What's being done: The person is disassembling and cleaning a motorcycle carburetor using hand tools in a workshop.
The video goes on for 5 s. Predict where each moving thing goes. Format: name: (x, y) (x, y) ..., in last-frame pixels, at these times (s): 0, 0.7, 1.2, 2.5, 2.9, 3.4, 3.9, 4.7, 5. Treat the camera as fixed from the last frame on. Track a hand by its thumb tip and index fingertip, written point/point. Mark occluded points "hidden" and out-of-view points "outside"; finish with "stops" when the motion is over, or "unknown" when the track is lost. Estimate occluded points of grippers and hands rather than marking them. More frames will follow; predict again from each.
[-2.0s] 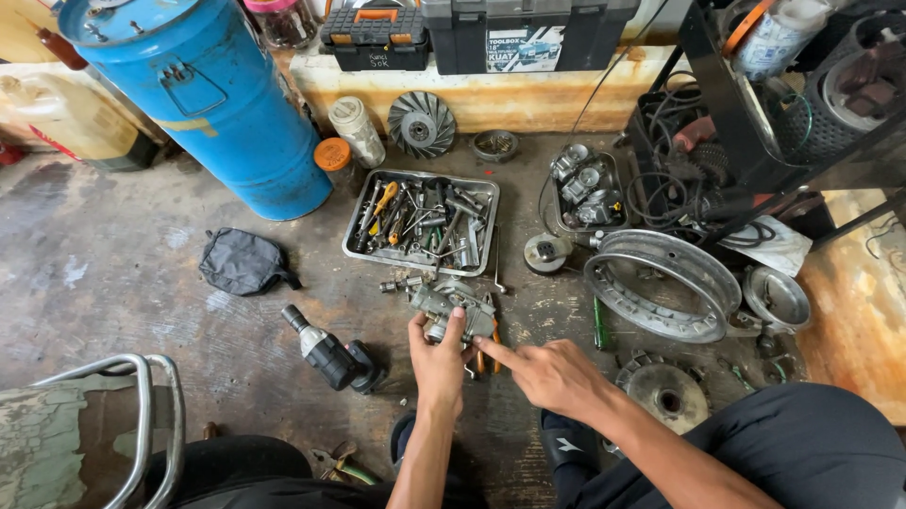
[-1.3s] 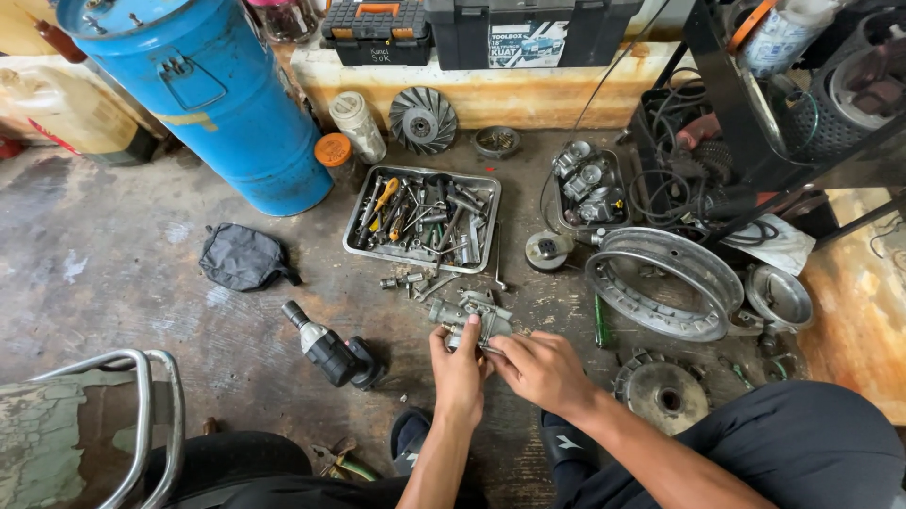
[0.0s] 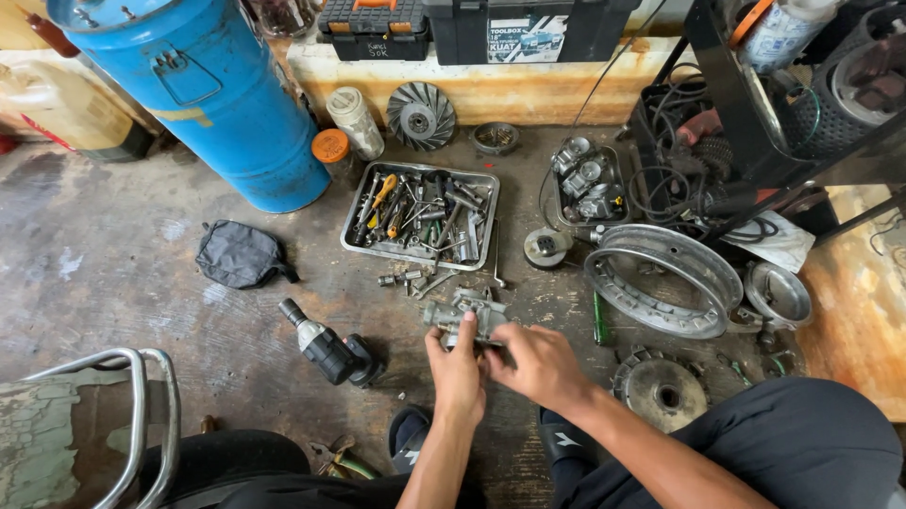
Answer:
grey metal carburetor body: (462, 322) (453, 304) (455, 302) (455, 309) (455, 312) (464, 318) stops
green and black handled screwdriver: hidden (497, 342) (497, 342) (503, 342) (598, 365) (589, 366) (595, 372) stops
left hand: (468, 318)/(453, 318) (458, 304)/(443, 294) (467, 307)/(437, 300) (467, 303)/(430, 307) (462, 308)/(433, 311) (475, 310)/(443, 318) (470, 309)/(442, 320) (490, 311)/(445, 317) (486, 312)/(441, 323)
right hand: (489, 347)/(498, 336) (512, 355)/(527, 369) (509, 355)/(526, 369) (517, 352)/(527, 347) (506, 343)/(488, 319) (500, 345)/(480, 323) (494, 350)/(477, 324) (493, 352)/(476, 332) (492, 351)/(478, 335)

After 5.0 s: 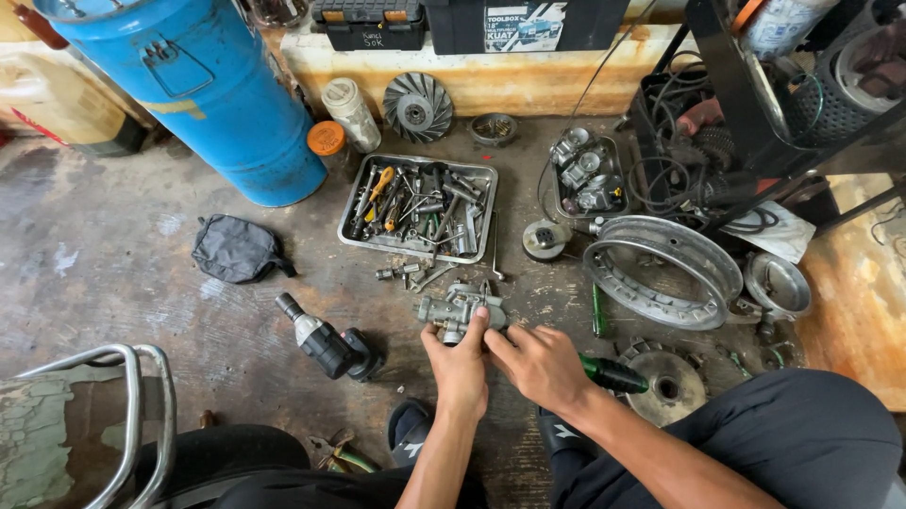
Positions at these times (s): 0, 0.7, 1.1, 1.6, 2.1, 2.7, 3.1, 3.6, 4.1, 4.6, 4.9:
grey metal carburetor body: (460, 312) (446, 312) (449, 309) (451, 310) (447, 313) (422, 308) (413, 307) (419, 301) (432, 297) (441, 304) (438, 310)
carburetor float bowl: (494, 314) (478, 318) (480, 315) (483, 317) (479, 321) (453, 312) (444, 312) (449, 307) (462, 308) (470, 316) (469, 323)
green and black handled screwdriver: (597, 370) (585, 373) (585, 374) (586, 373) (582, 375) (579, 362) (578, 357) (561, 355) (565, 354) (533, 324) (561, 348)
left hand: (484, 305)/(440, 316) (464, 299)/(424, 318) (473, 301)/(437, 310) (478, 306)/(438, 313) (470, 304)/(431, 314) (444, 296)/(411, 308) (437, 294)/(409, 310) (443, 290)/(415, 302) (457, 295)/(428, 294) (451, 295)/(437, 295) (447, 311)/(435, 303)
right hand: (491, 344)/(477, 328) (497, 338)/(500, 326) (499, 334)/(501, 326) (496, 338)/(497, 329) (495, 333)/(494, 327) (524, 294)/(529, 295) (513, 335)/(516, 337) (511, 345)/(512, 335) (515, 332)/(517, 326) (542, 335)/(541, 327) (534, 270)/(536, 268)

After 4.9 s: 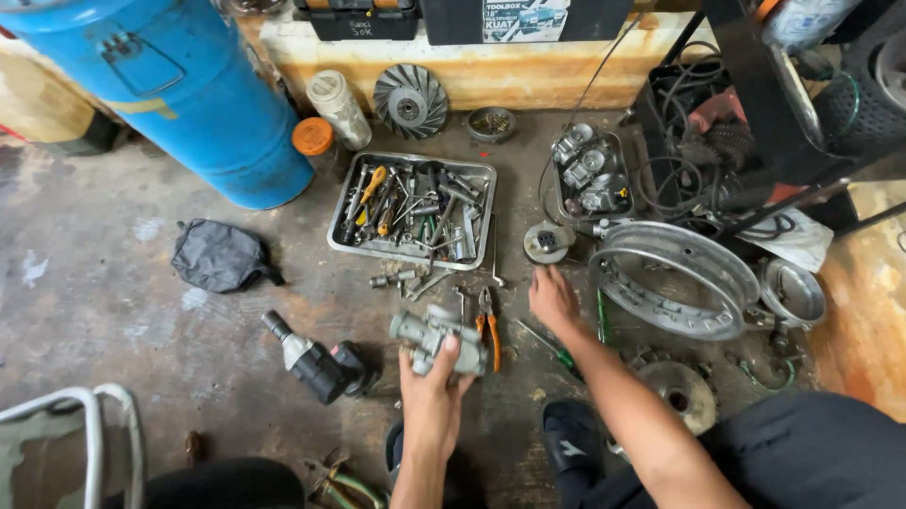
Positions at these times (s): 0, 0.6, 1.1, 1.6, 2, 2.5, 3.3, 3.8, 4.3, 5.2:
grey metal carburetor body: (437, 342) (440, 331) (441, 330) (407, 339) (405, 325) (367, 355) (370, 349) stops
carburetor float bowl: (471, 356) (469, 346) (469, 343) (436, 344) (435, 330) (398, 355) stops
orange-handled pliers: (487, 327) (487, 327) (487, 327) (487, 327) (487, 327) (487, 333) (462, 229) (455, 233) stops
bunch of metal sockets: (394, 279) (394, 279) (394, 279) (394, 279) (394, 279) (394, 279) (394, 279) (394, 279) (388, 286) (419, 232)
left hand: (447, 345)/(434, 333) (456, 335)/(436, 328) (453, 332)/(437, 327) (407, 336)/(405, 334) (393, 322)/(402, 312) (351, 353)/(365, 346) (362, 347)/(364, 342) (371, 342)/(372, 341) stops
right hand: (535, 279)/(537, 277) (559, 219)/(557, 215) (535, 243)/(536, 229) (529, 292)/(527, 274) (531, 264)/(525, 260) (496, 349)/(503, 343) (471, 236)/(477, 236) (412, 285)/(406, 268) (402, 274)/(412, 281) (435, 232)/(429, 232)

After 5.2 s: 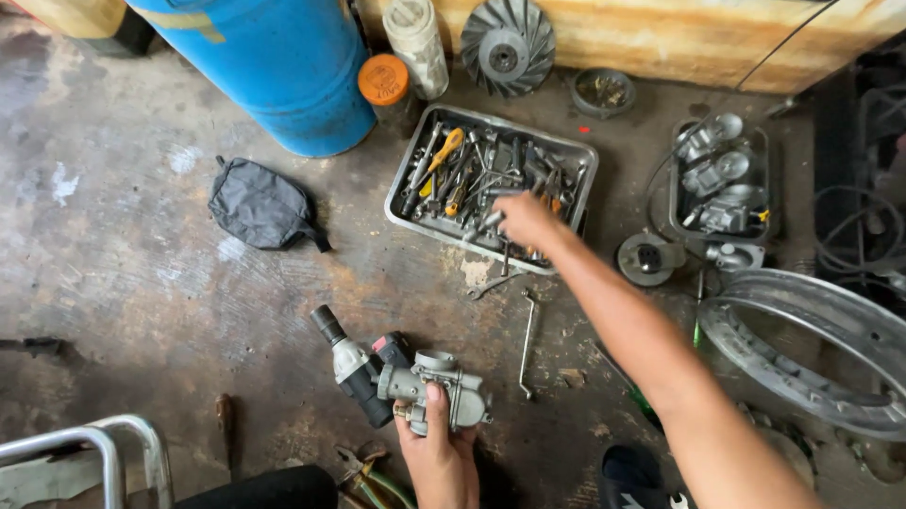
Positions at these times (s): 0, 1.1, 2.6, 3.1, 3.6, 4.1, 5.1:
grey metal carburetor body: (432, 392) (436, 389) (551, 446) (518, 501) outside outside outside
carburetor float bowl: (469, 404) (471, 402) (586, 469) outside outside outside outside
green and yellow handled pliers: (369, 478) (369, 478) (369, 478) (369, 478) hidden hidden (421, 445)
left hand: (430, 393)/(423, 377) (434, 390)/(426, 381) (550, 441)/(521, 409) (524, 494)/(501, 474) outside outside outside
right hand: (508, 223)/(499, 221) (485, 272)/(486, 285) (658, 435)/(635, 400) (592, 415)/(565, 412) (431, 453)/(433, 449) (395, 434)/(394, 442) (375, 476)/(374, 464)

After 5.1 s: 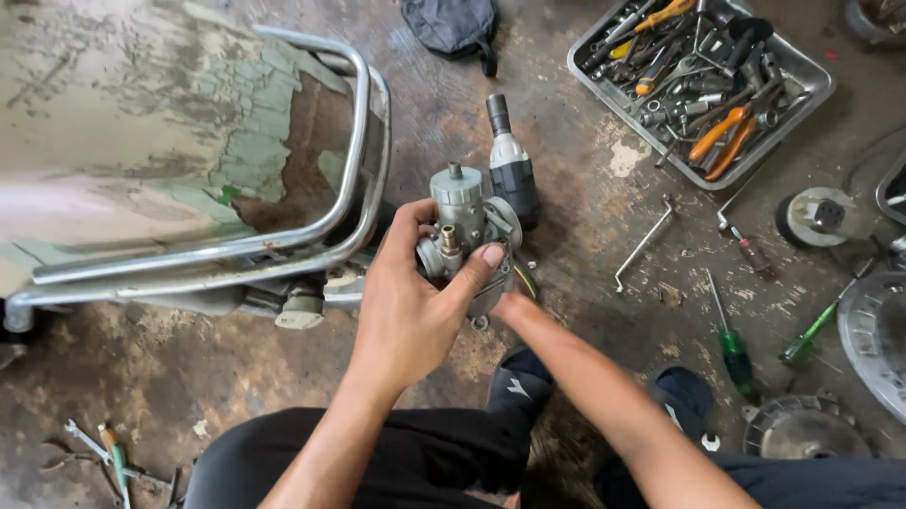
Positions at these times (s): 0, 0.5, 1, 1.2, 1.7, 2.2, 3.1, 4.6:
grey metal carburetor body: (467, 233) (477, 227) (537, 252) (563, 258) (639, 258) (672, 260) (721, 228) (687, 245)
carburetor float bowl: (488, 290) (500, 285) (548, 304) (570, 309) (633, 306) (658, 309) (736, 304) (670, 336)
left hand: (489, 260)/(447, 209) (501, 252)/(462, 202) (571, 270)/(522, 223) (596, 274)/(548, 232) (669, 278)/(629, 237) (687, 272)/(665, 232) (728, 216)/(717, 190) (674, 221)/(692, 241)
right hand: (483, 274)/(483, 267) (480, 296)/(477, 283) (526, 278)/(531, 280) (583, 236)/(561, 248) (644, 296)/(666, 231) (671, 307)/(709, 231) (690, 332)/(781, 238) (662, 355)/(681, 311)

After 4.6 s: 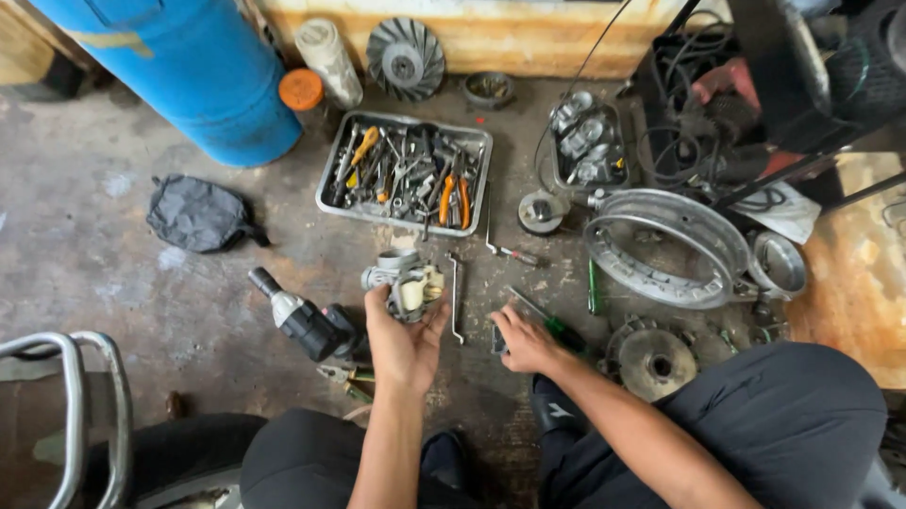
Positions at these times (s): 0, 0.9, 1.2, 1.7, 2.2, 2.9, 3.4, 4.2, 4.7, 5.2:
grey metal carburetor body: (405, 284) (442, 269) (441, 271) (462, 273) (474, 287) (483, 290) (498, 282) (507, 286) (504, 286) (512, 288)
small red-handled screwdriver: (520, 256) (520, 250) (523, 253) (535, 176) (651, 326) (642, 313) (645, 275) (617, 346) (656, 234) (655, 292)
left hand: (380, 276)/(410, 279) (422, 271)/(446, 262) (424, 269)/(450, 262) (434, 271)/(466, 260) (449, 292)/(457, 264) (454, 297)/(467, 266) (443, 263)/(492, 249) (458, 263)/(510, 259) (451, 265)/(501, 251) (460, 266)/(509, 256)
right hand: (507, 356)/(495, 316) (525, 271)/(522, 248) (522, 264)/(525, 253) (528, 197)/(523, 183) (635, 344)/(612, 304) (631, 321)/(614, 290) (640, 287)/(639, 250) (612, 307)/(546, 277) (666, 239)/(668, 216) (661, 263)/(660, 256)

